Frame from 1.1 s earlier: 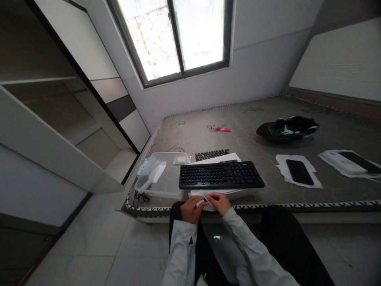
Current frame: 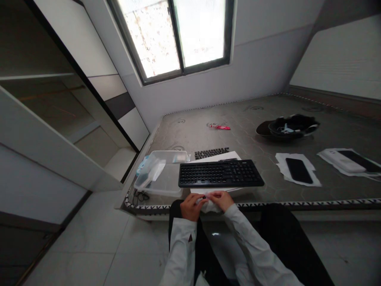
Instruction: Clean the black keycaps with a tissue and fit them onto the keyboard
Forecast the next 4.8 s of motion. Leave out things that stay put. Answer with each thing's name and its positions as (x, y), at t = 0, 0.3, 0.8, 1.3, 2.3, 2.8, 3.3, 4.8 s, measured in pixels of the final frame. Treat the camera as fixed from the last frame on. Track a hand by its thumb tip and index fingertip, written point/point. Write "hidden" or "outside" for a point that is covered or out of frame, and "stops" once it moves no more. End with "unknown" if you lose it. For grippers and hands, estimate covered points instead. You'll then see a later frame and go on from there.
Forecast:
white tissue: (210, 205) (217, 196) (200, 178) stops
black keycap: (204, 197) (200, 195) (198, 191) (203, 192) (207, 194) (209, 193) (228, 162) hidden
left hand: (206, 199)/(204, 196) (202, 197)/(201, 194) (197, 194)/(199, 190) (203, 193)/(200, 193) (205, 194)/(206, 193) (207, 196)/(209, 194) (205, 193)/(207, 193) (204, 192)/(206, 193)
right hand: (207, 195)/(207, 196) (214, 181)/(215, 182) (205, 179)/(202, 173) (205, 195)/(201, 192) (207, 198)/(207, 193) (210, 196)/(208, 193) (229, 164)/(228, 162) (229, 163)/(226, 163)

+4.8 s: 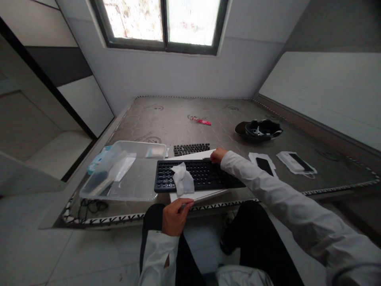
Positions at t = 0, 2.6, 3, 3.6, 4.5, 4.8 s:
black keycap: hidden (209, 143) (211, 134) (189, 196) (176, 193) (173, 190)
right hand: (215, 162)/(211, 162) (211, 143)/(211, 142) (212, 137)/(212, 135) (184, 198)/(183, 195) (186, 188)/(186, 181) (181, 182)/(182, 182)

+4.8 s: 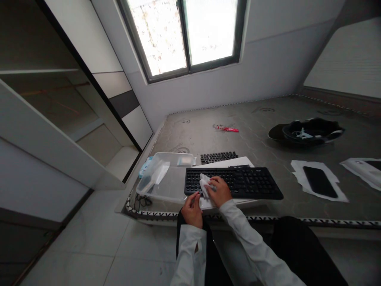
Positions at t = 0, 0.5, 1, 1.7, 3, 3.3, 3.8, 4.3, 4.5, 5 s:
white tissue: (205, 185) (202, 197) (206, 198) (212, 204) (212, 202) (214, 204) (215, 203) (211, 198) stops
black keycap: (199, 192) hidden hidden hidden hidden hidden hidden hidden hidden (211, 202)
left hand: (198, 195)/(197, 193) (204, 199)/(206, 197) (208, 202)/(210, 200) (210, 204)/(212, 204) (210, 203)/(212, 202) (213, 203)/(213, 202) (214, 203)/(214, 200) (211, 201)/(210, 196) (212, 203)/(212, 198) (213, 204)/(212, 199)
right hand: (206, 186)/(207, 186) (205, 198)/(203, 198) (208, 202)/(205, 199) (211, 204)/(208, 205) (213, 202)/(212, 202) (215, 202)/(213, 202) (215, 200)/(212, 201) (212, 197)/(211, 196) stops

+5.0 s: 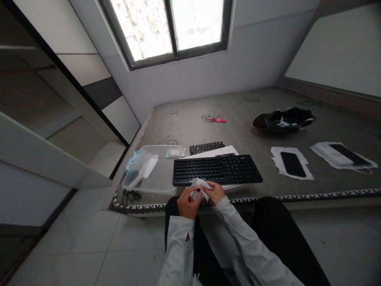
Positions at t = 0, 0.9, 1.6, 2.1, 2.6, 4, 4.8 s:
white tissue: (200, 188) (196, 174) stops
black keycap: (198, 191) (194, 186) (200, 190) (203, 193) (205, 192) (208, 191) (221, 157)
left hand: (199, 193)/(198, 188) (194, 189)/(193, 185) (199, 192)/(200, 188) (202, 192)/(206, 197) (203, 192)/(204, 189) stops
right hand: (199, 186)/(200, 186) (196, 172)/(197, 171) (203, 193)/(200, 188) (203, 199)/(201, 191) (203, 194)/(208, 194) (209, 193)/(207, 191) (222, 158)/(221, 157)

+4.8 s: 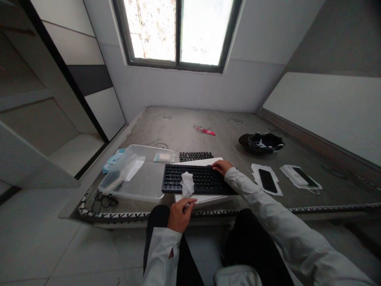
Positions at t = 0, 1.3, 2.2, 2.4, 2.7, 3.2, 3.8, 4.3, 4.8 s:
black keycap: hidden hidden hidden hidden hidden (211, 151) (211, 151) (205, 147) (188, 193)
left hand: (193, 203)/(197, 199) (196, 202)/(200, 200) (194, 198)/(199, 192) (189, 196)/(195, 192) (185, 193)/(192, 200) unknown
right hand: (214, 168)/(212, 167) (212, 174)/(210, 170) (225, 152)/(225, 152) (224, 150)/(224, 150) (216, 151)/(216, 150) (214, 152)/(211, 150) (212, 151)/(212, 151) (207, 148)/(206, 148) (190, 195)/(187, 195)

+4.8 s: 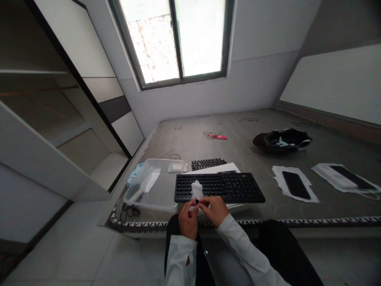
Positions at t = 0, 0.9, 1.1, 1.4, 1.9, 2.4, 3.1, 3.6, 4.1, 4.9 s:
white tissue: (197, 190) (198, 200) (198, 205) (199, 211) (205, 214) (206, 220) (208, 217) (208, 215) (205, 217) (205, 215)
left hand: (197, 206)/(195, 199) (197, 211)/(198, 206) (200, 216)/(204, 210) (198, 215)/(203, 212) (203, 219)/(207, 217) (203, 218)/(206, 216) (204, 219)/(207, 214) (202, 219)/(205, 211) (204, 218)/(205, 216) (206, 217)/(204, 211)
right hand: (199, 204)/(197, 205) (203, 207)/(202, 208) (206, 211)/(204, 212) (203, 216)/(199, 212) (206, 216)/(205, 217) (206, 216)/(202, 216) (209, 214)/(208, 214) (206, 217)/(207, 213) (208, 217)/(203, 216) (208, 213)/(203, 212)

